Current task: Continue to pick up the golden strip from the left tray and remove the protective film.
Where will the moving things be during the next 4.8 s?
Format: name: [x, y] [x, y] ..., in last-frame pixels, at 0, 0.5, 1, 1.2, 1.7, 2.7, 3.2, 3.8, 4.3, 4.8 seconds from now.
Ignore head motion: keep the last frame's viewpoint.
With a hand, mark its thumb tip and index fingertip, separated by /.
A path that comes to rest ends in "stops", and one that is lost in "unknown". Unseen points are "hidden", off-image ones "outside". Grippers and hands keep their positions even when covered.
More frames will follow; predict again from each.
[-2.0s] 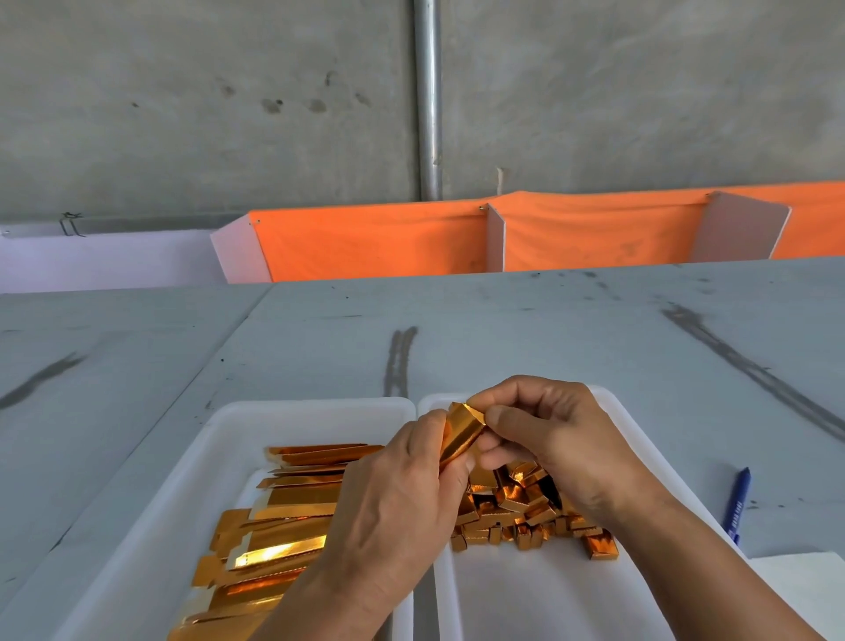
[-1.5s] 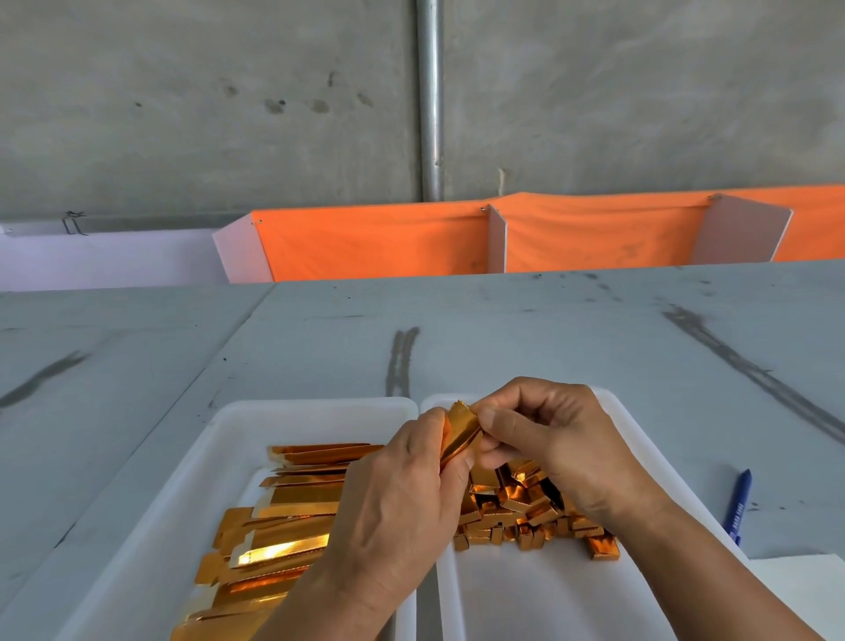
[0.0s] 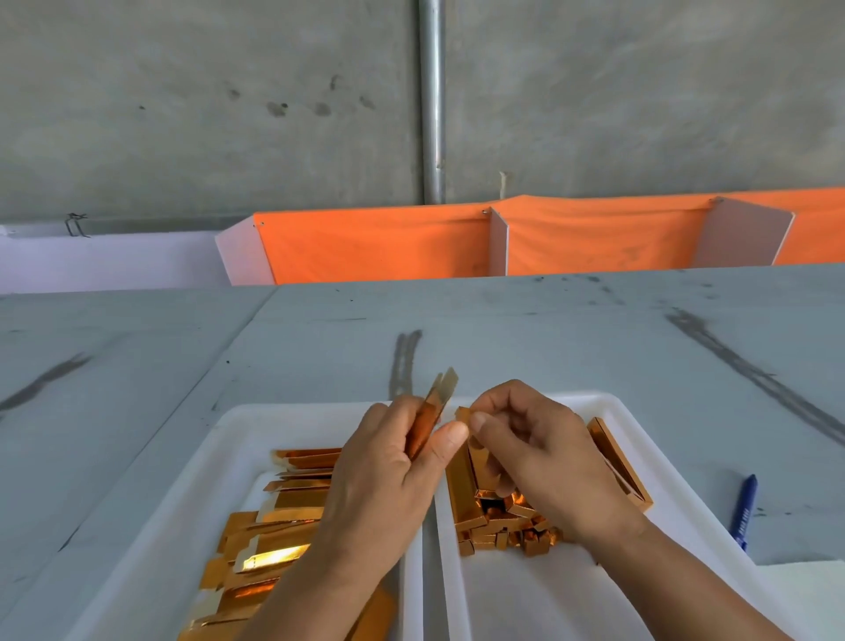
golden foil strip box: [428, 416] [460, 433] [446, 425] [448, 427] [463, 438] [455, 436] [471, 438] stops
left hand: [465, 428]/[446, 426] [484, 462]/[465, 447] [475, 445]/[449, 434] [479, 448]/[449, 437] [499, 461]/[468, 444] [489, 458]/[459, 442] [501, 469]/[467, 451] [506, 474]/[475, 451] [509, 480]/[477, 458] [497, 475]/[466, 456]
right hand: [474, 415]/[470, 422] [495, 401]/[480, 397] [485, 404]/[481, 409] [478, 412]/[471, 410] [489, 400]/[477, 414] [466, 417]/[455, 416] [498, 388]/[476, 414] [478, 409]/[479, 423] [483, 409]/[491, 429] [487, 408]/[471, 417]

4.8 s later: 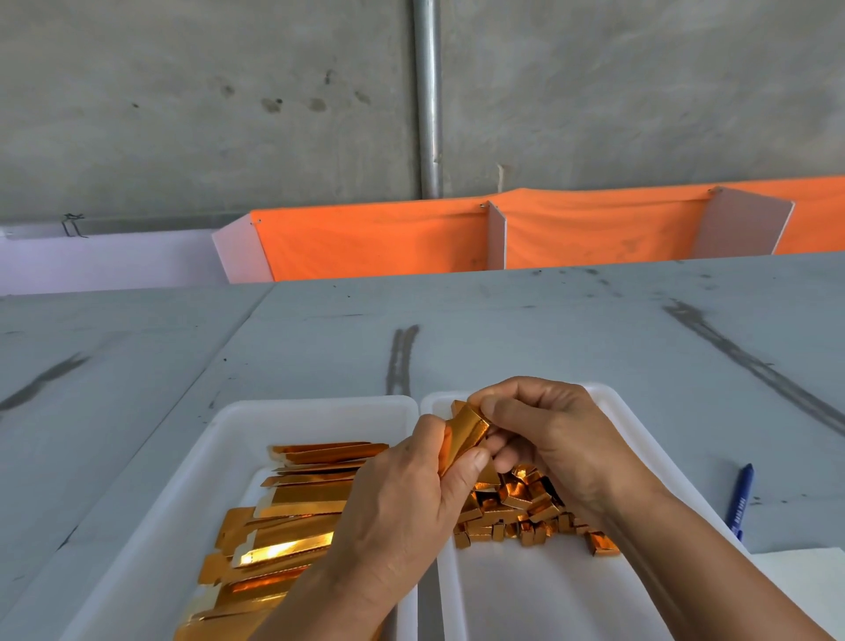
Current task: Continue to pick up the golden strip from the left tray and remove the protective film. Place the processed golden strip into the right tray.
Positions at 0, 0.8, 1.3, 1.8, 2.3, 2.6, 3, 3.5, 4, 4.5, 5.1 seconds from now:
golden foil strip box: [463, 435] [441, 429] [447, 427] [453, 451] [551, 422] [559, 438] hidden hidden hidden hidden hidden
golden foil strip box: [374, 618] [374, 618] [374, 618] [374, 618] [374, 618] [363, 629] [355, 545] [416, 522] [434, 441] [445, 432] [445, 440]
left hand: [489, 467]/[459, 449] [473, 448]/[441, 437] [477, 446]/[445, 430] [454, 428]/[458, 379] [362, 455]/[369, 449] [376, 605]/[362, 569] [355, 462]/[366, 442] [450, 441]/[437, 412] [463, 439]/[442, 409] [474, 451]/[454, 438] [473, 442]/[452, 444]
right hand: [480, 401]/[464, 410] [465, 415]/[448, 401] [462, 415]/[453, 405] [465, 417]/[451, 383] [561, 376]/[543, 361] [565, 377]/[551, 355] [490, 396]/[473, 386] [453, 424]/[447, 413] [463, 417]/[447, 411] [475, 414]/[451, 413] [476, 423]/[454, 440]

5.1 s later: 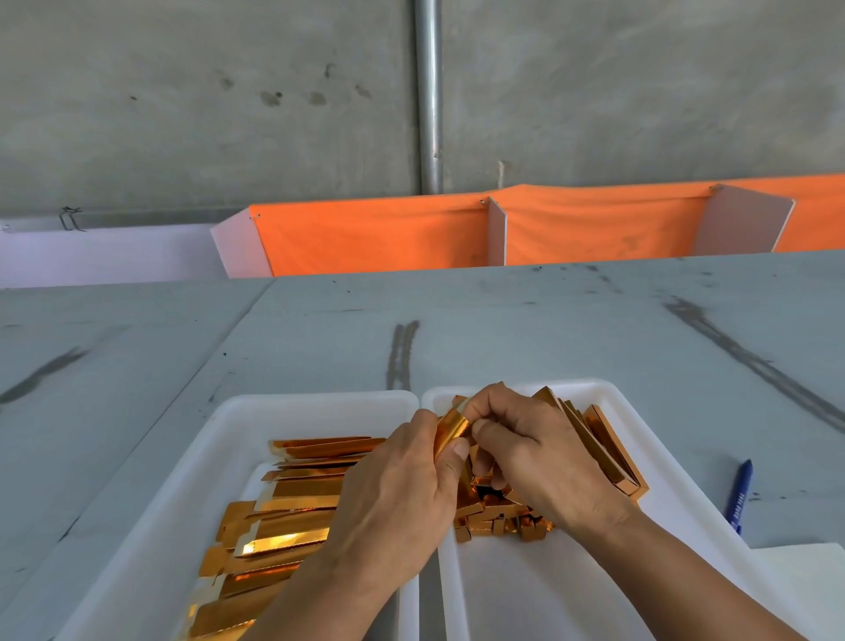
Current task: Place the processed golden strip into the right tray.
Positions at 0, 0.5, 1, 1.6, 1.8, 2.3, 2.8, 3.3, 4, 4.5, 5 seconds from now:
golden foil strip box: [449, 434] [454, 434] [453, 431] [457, 435] [455, 429] [459, 431] [458, 432] [460, 434] [449, 423] [445, 418] [464, 423]
left hand: [475, 437]/[453, 439] [489, 459]/[455, 445] [486, 454]/[448, 444] [484, 461]/[454, 448] [488, 456]/[453, 445] [493, 456]/[454, 445] [492, 455]/[452, 446] [491, 462]/[453, 447] [480, 449]/[443, 432] [475, 438]/[440, 429] [496, 448]/[451, 442]
right hand: [478, 417]/[456, 435] [484, 411]/[461, 435] [477, 408]/[468, 423] [465, 412]/[467, 438] [471, 406]/[467, 436] [488, 401]/[463, 419] [475, 406]/[456, 416] [473, 406]/[462, 399] [468, 402]/[445, 406] [469, 400]/[447, 381] [478, 387]/[463, 409]

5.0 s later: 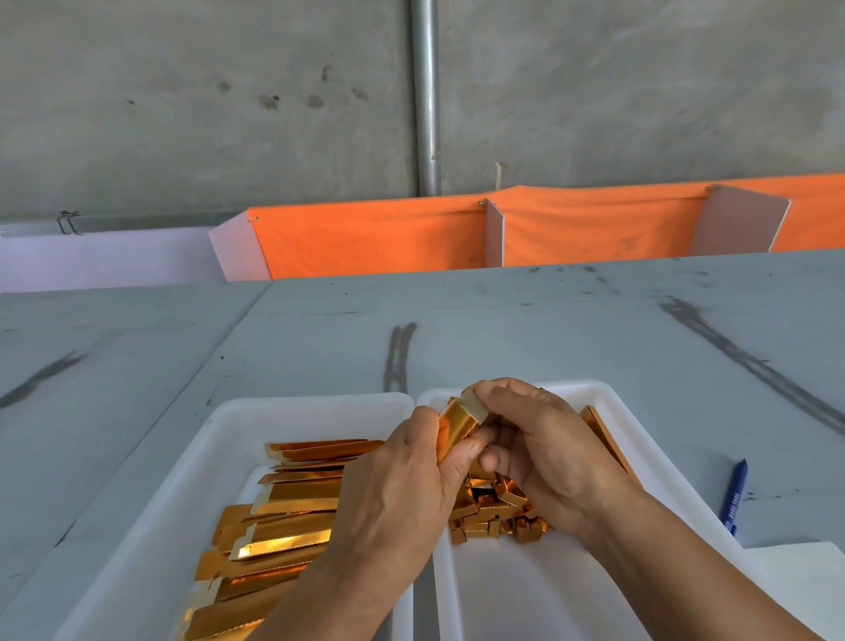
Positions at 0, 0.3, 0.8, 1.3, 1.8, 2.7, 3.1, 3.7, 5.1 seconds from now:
golden foil strip box: [456, 426] [455, 428] [464, 432] [461, 431] [466, 433] [446, 425] [459, 442] [420, 393] [438, 422]
left hand: [489, 450]/[444, 445] [489, 449]/[446, 444] [499, 456]/[455, 447] [495, 454]/[452, 450] [500, 457]/[458, 446] [480, 450]/[445, 434] [493, 463]/[458, 443] [433, 403]/[423, 358] [468, 437]/[443, 413]
right hand: [472, 389]/[456, 412] [464, 397]/[457, 413] [467, 403]/[467, 416] [466, 402]/[465, 413] [469, 405]/[471, 417] [467, 405]/[456, 411] [462, 407]/[460, 413] [473, 396]/[458, 406] [455, 414]/[446, 407]

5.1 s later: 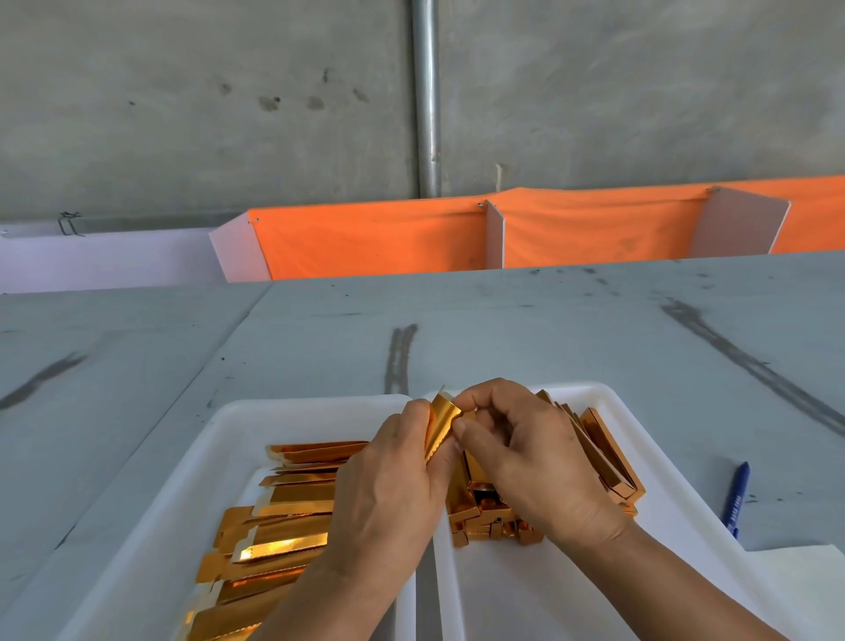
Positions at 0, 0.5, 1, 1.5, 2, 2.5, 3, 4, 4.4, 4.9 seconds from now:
golden foil strip box: [440, 424] [447, 428] [445, 431] [451, 428] [456, 435] [463, 438] [454, 434] [453, 435] [462, 434] [462, 435]
left hand: [470, 439]/[445, 415] [483, 453]/[452, 432] [476, 443]/[446, 415] [472, 437]/[446, 394] [489, 452]/[464, 425] [499, 463]/[471, 428] [491, 451]/[461, 436] [486, 458]/[465, 392] [496, 449]/[473, 392] [500, 452]/[479, 394]
right hand: [457, 417]/[448, 409] [461, 411]/[458, 415] [460, 410]/[450, 403] [462, 415]/[457, 410] [472, 392]/[458, 415] [479, 393]/[480, 409] [467, 402]/[463, 394] [483, 413]/[456, 414] [490, 388]/[465, 404] [470, 400]/[471, 410]

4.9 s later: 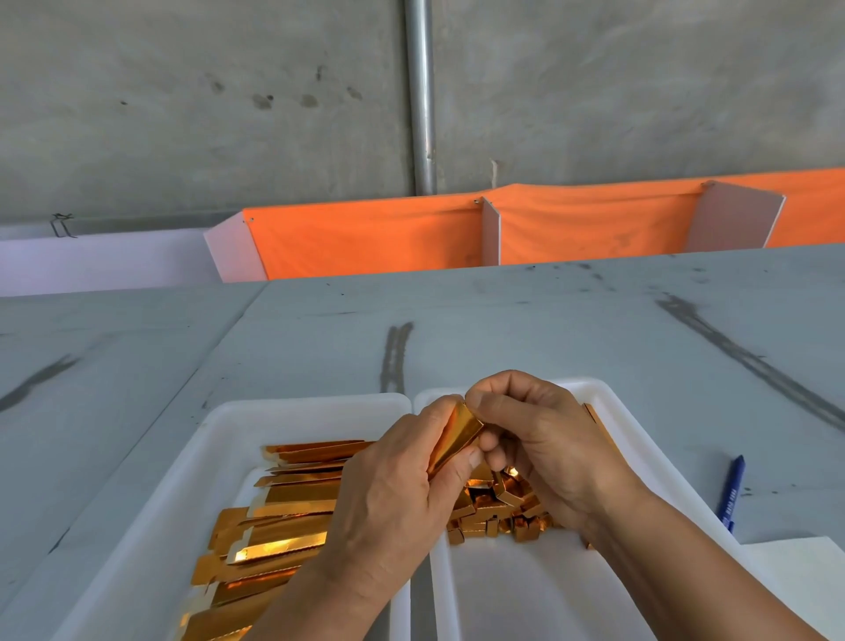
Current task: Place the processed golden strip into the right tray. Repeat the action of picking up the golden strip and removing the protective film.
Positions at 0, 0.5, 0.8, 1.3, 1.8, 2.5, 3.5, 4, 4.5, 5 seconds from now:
golden foil strip box: [456, 434] [450, 434] [456, 434] [438, 429] [436, 430] [455, 422] [532, 431] stops
left hand: [493, 450]/[473, 392] [485, 454]/[463, 384] [483, 449]/[461, 392] [469, 446]/[445, 374] [467, 447]/[438, 377] [455, 427]/[448, 368] [350, 543]/[354, 509] [357, 512]/[366, 468] [374, 491]/[370, 464] [386, 489]/[373, 425]
right hand: [464, 397]/[464, 408] [468, 396]/[457, 408] [470, 401]/[463, 405] [466, 407]/[451, 396] [461, 412]/[453, 413] [486, 386]/[478, 385] [545, 364]/[536, 336] [522, 454]/[491, 387] [494, 422]/[460, 369] [467, 448]/[429, 419]

